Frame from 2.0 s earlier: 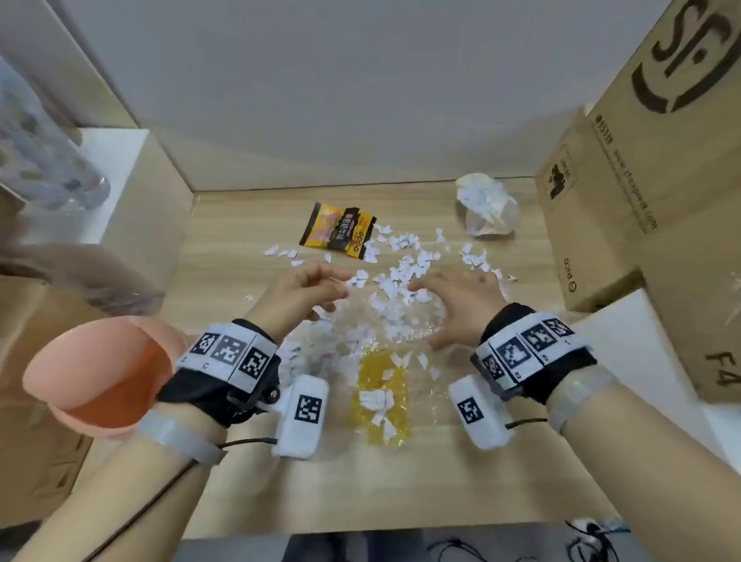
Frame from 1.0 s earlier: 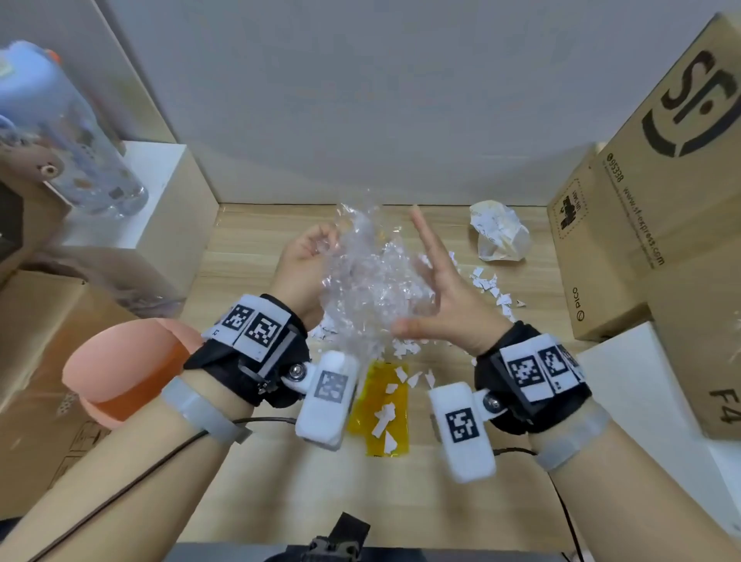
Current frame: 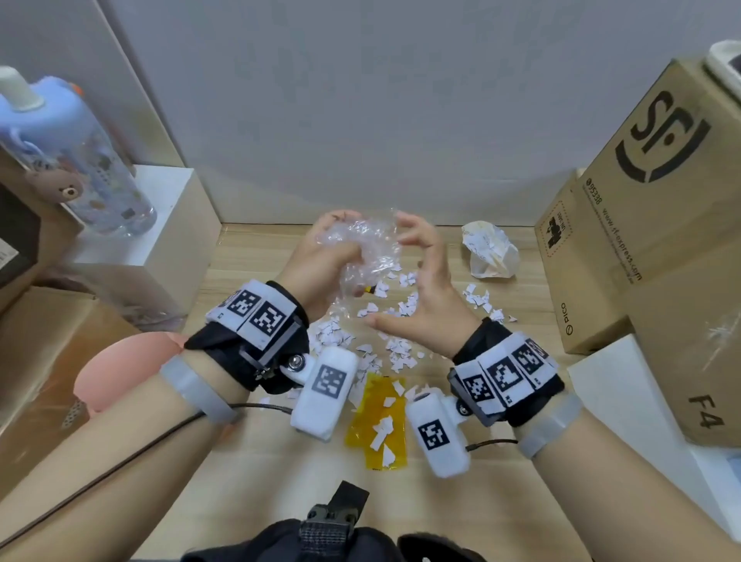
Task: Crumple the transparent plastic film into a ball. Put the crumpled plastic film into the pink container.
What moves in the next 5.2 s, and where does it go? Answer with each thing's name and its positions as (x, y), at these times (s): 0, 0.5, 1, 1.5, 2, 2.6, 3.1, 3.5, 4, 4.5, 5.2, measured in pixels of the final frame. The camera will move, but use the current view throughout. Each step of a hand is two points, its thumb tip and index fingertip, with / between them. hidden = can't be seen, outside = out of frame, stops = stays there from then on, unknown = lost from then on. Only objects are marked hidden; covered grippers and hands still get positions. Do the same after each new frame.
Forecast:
transparent plastic film: (365, 251) (379, 298) (351, 285) (337, 309) (371, 282) (294, 317) (255, 322) (219, 322) (214, 334) hidden hidden
pink swing-lid container: (125, 373) (125, 373) (125, 373) (125, 373) (125, 373) (125, 373) (187, 370) (163, 371) (145, 368) (154, 364) (199, 355)
left hand: (363, 260)/(366, 224) (403, 276)/(409, 244) (358, 281)/(366, 279) (359, 270)/(373, 281) (348, 269)/(361, 263) (168, 359)/(183, 321) (209, 327)/(189, 300) (205, 345)/(186, 292) (197, 345)/(187, 296) (197, 338)/(170, 297) (217, 323)/(187, 290)
right hand: (359, 319)/(386, 237) (368, 309)/(338, 215) (331, 288)/(337, 295) (297, 349)/(303, 218) (342, 287)/(333, 263) (286, 275)/(288, 321) (252, 276)/(242, 303) (215, 311)/(235, 284) (216, 346)/(224, 352) (204, 345)/(214, 346) (368, 407)/(359, 369)

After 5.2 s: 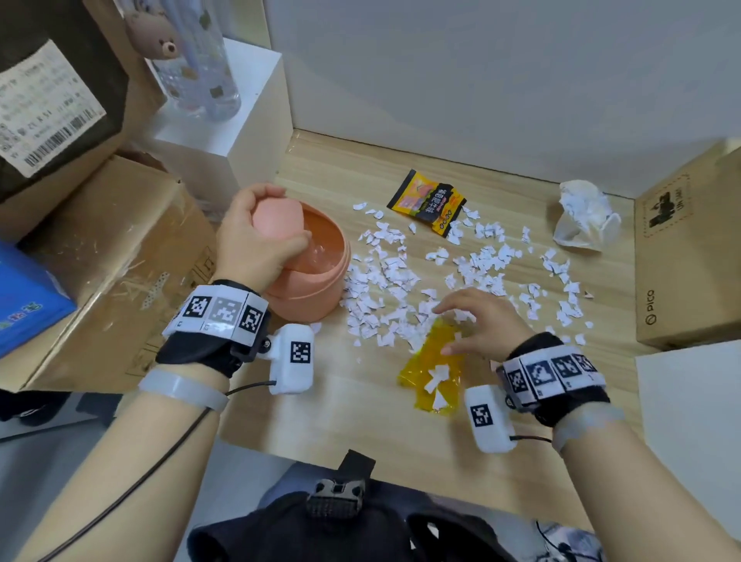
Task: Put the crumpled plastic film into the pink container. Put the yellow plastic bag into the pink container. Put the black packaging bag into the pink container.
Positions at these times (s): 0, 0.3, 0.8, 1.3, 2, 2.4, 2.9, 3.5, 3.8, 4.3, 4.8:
pink swing-lid container: (303, 264) (329, 271) (337, 271) (311, 257) (257, 234) (257, 226) (305, 141) (350, 43) (352, 49) (349, 65) (351, 50)
yellow plastic bag: (432, 369) (432, 369) (409, 373) (425, 272) (317, 252) (314, 258) (335, 188) stops
black and yellow packaging bag: (426, 202) (426, 202) (426, 202) (426, 202) (426, 202) (426, 202) (426, 202) (416, 202) (416, 204) (411, 204) (415, 214)
left hand: (305, 234)/(281, 192) (312, 234)/(286, 193) (311, 234)/(285, 193) (311, 232)/(286, 193) (312, 236)/(288, 194) (309, 235)/(285, 191) (306, 167)/(274, 122) (324, 148)/(300, 111) (330, 148)/(306, 111) stops
right hand: (437, 352)/(431, 313) (444, 383)/(446, 322) (416, 372)/(412, 343) (428, 263)/(447, 259) (318, 259)/(335, 281) (316, 250)/(325, 254) (371, 170)/(365, 163) (418, 221)/(425, 205) (427, 227)/(423, 213) (439, 215)/(419, 197) (426, 223)/(417, 217)

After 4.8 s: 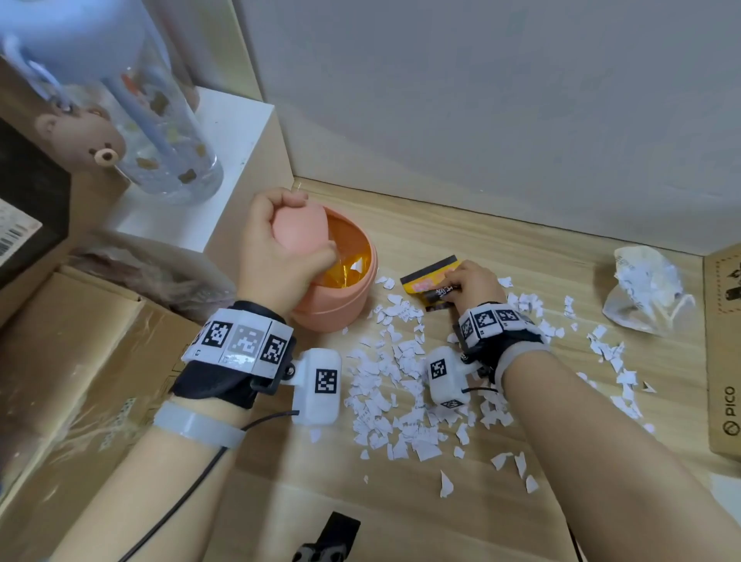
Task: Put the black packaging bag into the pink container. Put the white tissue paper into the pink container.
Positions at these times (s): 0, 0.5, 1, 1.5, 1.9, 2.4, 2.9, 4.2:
pink swing-lid container: (329, 271) (333, 284) (327, 283) (328, 277) (326, 277) (347, 277) (347, 276) (334, 281)
black and yellow packaging bag: (433, 283) (374, 270) (351, 262) hidden hidden hidden hidden hidden
crumpled white tissue paper: (647, 291) (647, 291) (647, 291) (647, 291) (647, 291) (647, 291) (630, 292) (363, 279)
left hand: (332, 246)/(302, 201) (342, 259)/(317, 216) (341, 252)/(315, 211) (344, 251)/(320, 213) (342, 249)/(316, 211) (352, 248)/(329, 211) (351, 247)/(328, 212) (355, 263)/(329, 221)
right hand: (446, 294)/(435, 285) (381, 263)/(391, 245) (345, 273)/(349, 235) (323, 333)/(355, 300) (330, 326)/(357, 320) (546, 276)/(560, 233) (611, 310)/(620, 285) (327, 336)/(348, 279)

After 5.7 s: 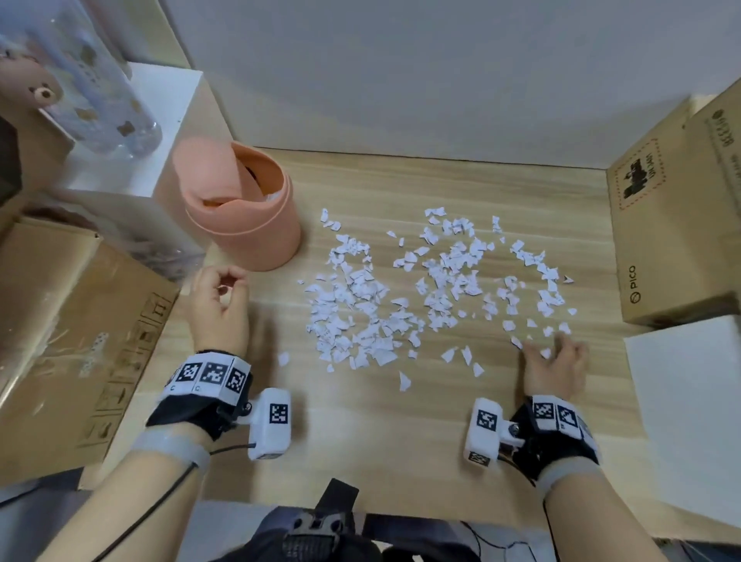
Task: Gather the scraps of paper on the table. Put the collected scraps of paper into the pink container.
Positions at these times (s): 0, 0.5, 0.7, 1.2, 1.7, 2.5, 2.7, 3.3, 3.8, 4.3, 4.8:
white paper scraps: (411, 290) (423, 287) (425, 294) (424, 287) (418, 283) (426, 275) (426, 270) (413, 308) (409, 338) (406, 330) (358, 351)
left hand: (239, 282)/(247, 272) (384, 326)/(385, 297) (350, 294)/(345, 269) (391, 326)/(380, 295) (340, 269)/(329, 246) (415, 241)/(403, 219) (417, 228)/(410, 205) (432, 265)/(422, 257) (346, 350)/(330, 294) (376, 368)/(373, 326) (221, 182)/(211, 153)
right hand: (526, 342)/(555, 332) (426, 322)/(434, 297) (478, 316)/(486, 290) (435, 330)/(452, 306) (536, 296)/(562, 283) (462, 245)/(473, 225) (459, 236)/(465, 213) (429, 276)/(425, 249) (455, 345)/(477, 287) (421, 375)/(428, 300) (306, 258)/(305, 214)

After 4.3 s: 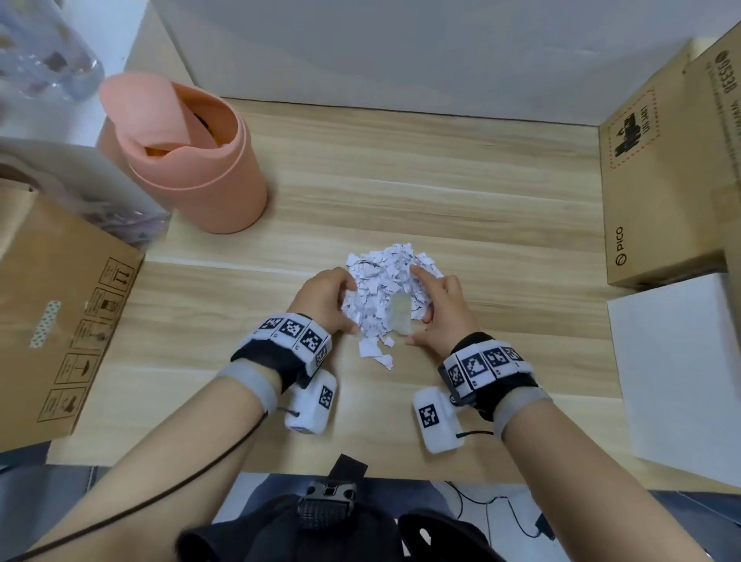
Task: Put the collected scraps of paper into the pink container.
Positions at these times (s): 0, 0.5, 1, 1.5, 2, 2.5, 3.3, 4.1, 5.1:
pink swing-lid container: (191, 156) (191, 156) (203, 176) (268, 252) (279, 255) (284, 261) (285, 256) (272, 248) (266, 250)
white paper scraps: (388, 295) (332, 314) (332, 314) (332, 314) (367, 307) (313, 259) (346, 322) (366, 292) (257, 229)
left hand: (358, 336)/(354, 293) (171, 124)/(154, 87) (197, 148)/(134, 104) (270, 245)/(226, 162) (285, 248)/(244, 170) (302, 253)/(261, 174) (299, 248)/(258, 170) (281, 236)/(232, 156) (282, 238)/(233, 158)
right hand: (404, 342)/(411, 265) (278, 217)/(275, 168) (232, 219)/(216, 157) (364, 284)/(365, 244) (407, 290)/(387, 283) (298, 239)/(292, 188) (307, 302)/(305, 271) (340, 326)/(348, 256) (288, 234)/(267, 196)

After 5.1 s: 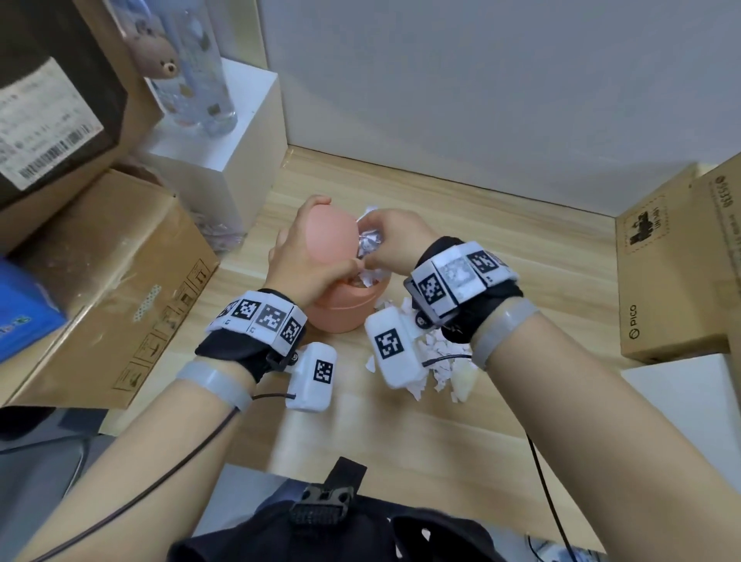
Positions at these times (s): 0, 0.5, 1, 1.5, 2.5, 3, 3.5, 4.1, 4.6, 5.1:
pink swing-lid container: (342, 271) (341, 269) (343, 269) (351, 273) (349, 268) (338, 270) (335, 269) (332, 266) (320, 261) (316, 255)
white paper scraps: (370, 249) (461, 355) (461, 355) (461, 355) (406, 318) (367, 253) (381, 320) (381, 320) (381, 320) (382, 309)
left hand: (369, 262)/(339, 197) (367, 262)/(338, 194) (369, 259)/(340, 196) (368, 263)/(343, 196) (366, 259)/(340, 195) (369, 267)/(340, 197) (365, 269)/(345, 193) (369, 264)/(343, 196) (338, 254)/(309, 188) (329, 250)/(299, 183)
right hand: (363, 262)/(349, 229) (374, 323)/(362, 298) (362, 302)/(371, 290) (446, 375)/(458, 312) (417, 334)/(415, 327) (360, 253)/(360, 256) (349, 267)/(342, 241) (346, 188)/(325, 262) (400, 218)/(383, 233) (376, 291)/(406, 261)

